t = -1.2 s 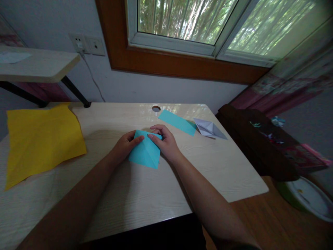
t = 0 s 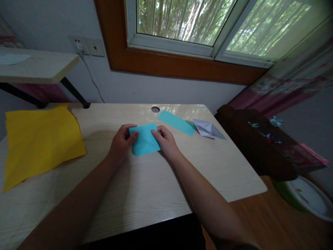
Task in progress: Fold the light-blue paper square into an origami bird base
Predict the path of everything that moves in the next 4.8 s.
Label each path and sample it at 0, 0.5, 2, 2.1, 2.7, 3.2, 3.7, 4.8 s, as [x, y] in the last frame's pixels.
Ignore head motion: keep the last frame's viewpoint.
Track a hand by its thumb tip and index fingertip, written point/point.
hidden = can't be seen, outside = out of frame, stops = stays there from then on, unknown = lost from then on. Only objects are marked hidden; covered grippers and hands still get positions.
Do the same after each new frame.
light-blue folded paper square: [145, 140] [146, 139] [146, 142] [146, 142] [147, 142] [148, 147] [146, 147] [145, 146]
left hand: [139, 133]/[136, 128] [138, 131]/[138, 127] [139, 133]/[138, 130] [139, 133]/[138, 129] [138, 135]/[139, 130] [141, 135]/[143, 132] stops
right hand: [153, 131]/[154, 135] [154, 130]/[157, 133] [153, 131]/[158, 126] [153, 131]/[157, 126] [154, 133]/[160, 126] [155, 131]/[158, 129] [152, 134]/[156, 129] [153, 133]/[154, 129]

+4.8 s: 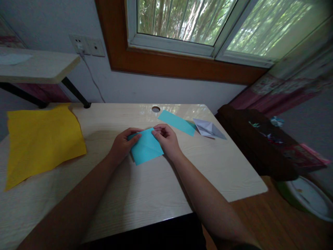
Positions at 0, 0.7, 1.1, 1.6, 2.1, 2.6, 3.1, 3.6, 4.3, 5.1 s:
light-blue folded paper square: [146, 146] [149, 142] [144, 141] [142, 139] [146, 133] [144, 131] [143, 135] [145, 139] [150, 145] [148, 134]
left hand: [141, 135]/[142, 132] [144, 138]/[144, 134] [140, 134]/[140, 133] [135, 129]/[134, 135] [144, 137]/[143, 133] [137, 131]/[135, 133] [132, 128]/[134, 130] [137, 131]/[137, 133] [141, 135]/[140, 137] [145, 138]/[144, 134]
right hand: [153, 132]/[155, 129] [155, 130]/[159, 124] [152, 133]/[156, 124] [148, 137]/[154, 127] [153, 132]/[159, 123] [148, 137]/[153, 130] [147, 140]/[149, 133] [148, 138]/[146, 137] [155, 129]/[156, 135] [156, 128]/[156, 129]

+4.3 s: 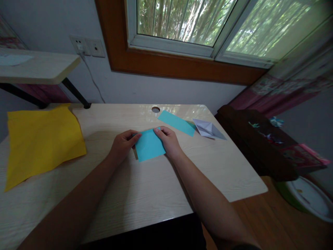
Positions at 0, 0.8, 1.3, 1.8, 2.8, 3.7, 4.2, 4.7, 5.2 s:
light-blue folded paper square: [150, 145] [148, 135] [153, 132] [155, 130] [149, 135] [153, 132] [149, 128] [142, 142] [144, 138]
left hand: [141, 135]/[140, 138] [145, 139]/[144, 134] [146, 139]/[144, 138] [145, 138]/[142, 136] [147, 139]/[146, 138] [147, 138]/[143, 142] [142, 134]/[139, 137] [139, 134]/[139, 133] [136, 130]/[134, 128]
right hand: [155, 129]/[156, 136] [156, 128]/[156, 129] [157, 129]/[156, 127] [159, 126]/[159, 125] [153, 131]/[152, 130] [165, 123]/[164, 128] [152, 133]/[150, 133] [147, 145]/[146, 146] [149, 140]/[146, 141]

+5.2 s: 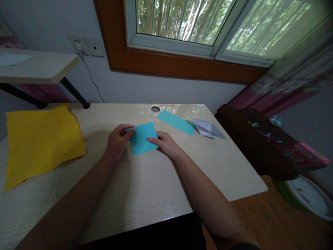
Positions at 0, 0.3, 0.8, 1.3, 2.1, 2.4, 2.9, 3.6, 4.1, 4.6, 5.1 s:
light-blue folded paper square: [143, 138] [143, 132] [146, 132] [141, 148] [143, 139] [144, 138] [146, 137] [142, 133] [142, 127] [142, 125] [140, 123]
left hand: [135, 130]/[133, 127] [132, 128]/[130, 126] [135, 130]/[134, 128] [140, 136]/[136, 142] [136, 130]/[135, 136] [134, 128]/[133, 133] [139, 134]/[139, 136] [137, 130]/[135, 132] [137, 130]/[135, 133] [138, 131]/[137, 133] [131, 127]/[129, 128]
right hand: [148, 140]/[146, 140] [155, 130]/[156, 133] [159, 126]/[158, 129] [151, 135]/[149, 137] [148, 137]/[152, 127] [149, 136]/[153, 127] [151, 132]/[155, 128] unknown

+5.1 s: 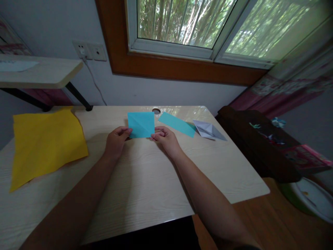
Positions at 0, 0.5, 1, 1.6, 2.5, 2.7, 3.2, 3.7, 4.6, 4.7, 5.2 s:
light-blue folded paper square: [142, 125] [138, 133] [137, 133] [138, 132] [142, 129] [140, 129] [143, 143] [148, 145] [144, 134] stops
left hand: [132, 129]/[131, 130] [129, 128]/[127, 129] [125, 125]/[125, 127] [125, 126]/[126, 124] [128, 126]/[128, 131] [132, 129]/[130, 134] [138, 137]/[139, 138] [143, 140]/[139, 146] [134, 130]/[135, 127] [133, 129]/[134, 125] [132, 128]/[134, 126]
right hand: [152, 135]/[154, 130] [149, 141]/[150, 139] [149, 141]/[149, 138] [154, 135]/[151, 130] [155, 131]/[155, 136] [152, 134]/[153, 139] [150, 140]/[149, 143] [155, 133]/[156, 140] [161, 127]/[157, 131] [161, 127]/[156, 127] [158, 131]/[155, 130]

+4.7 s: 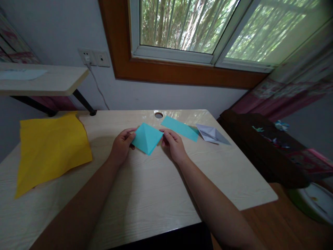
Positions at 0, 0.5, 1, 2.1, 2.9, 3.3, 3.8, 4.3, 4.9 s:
light-blue folded paper square: [147, 138] [146, 139] [149, 141] [152, 139] [148, 144] [148, 144] [147, 144] [148, 150] [149, 150]
left hand: [137, 134]/[137, 130] [135, 133]/[137, 131] [146, 143]/[143, 131] [143, 137]/[141, 140] [143, 139]/[142, 138] [143, 139]/[141, 137] [142, 139]/[141, 136] [146, 144]/[145, 138] [147, 145]/[144, 143]
right hand: [165, 132]/[159, 132] [161, 136]/[158, 135] [155, 143]/[154, 140] [158, 139]/[158, 137] [154, 144]/[155, 136] [155, 143]/[157, 134] [156, 141]/[160, 137] [157, 140]/[158, 141] [158, 138]/[160, 140]

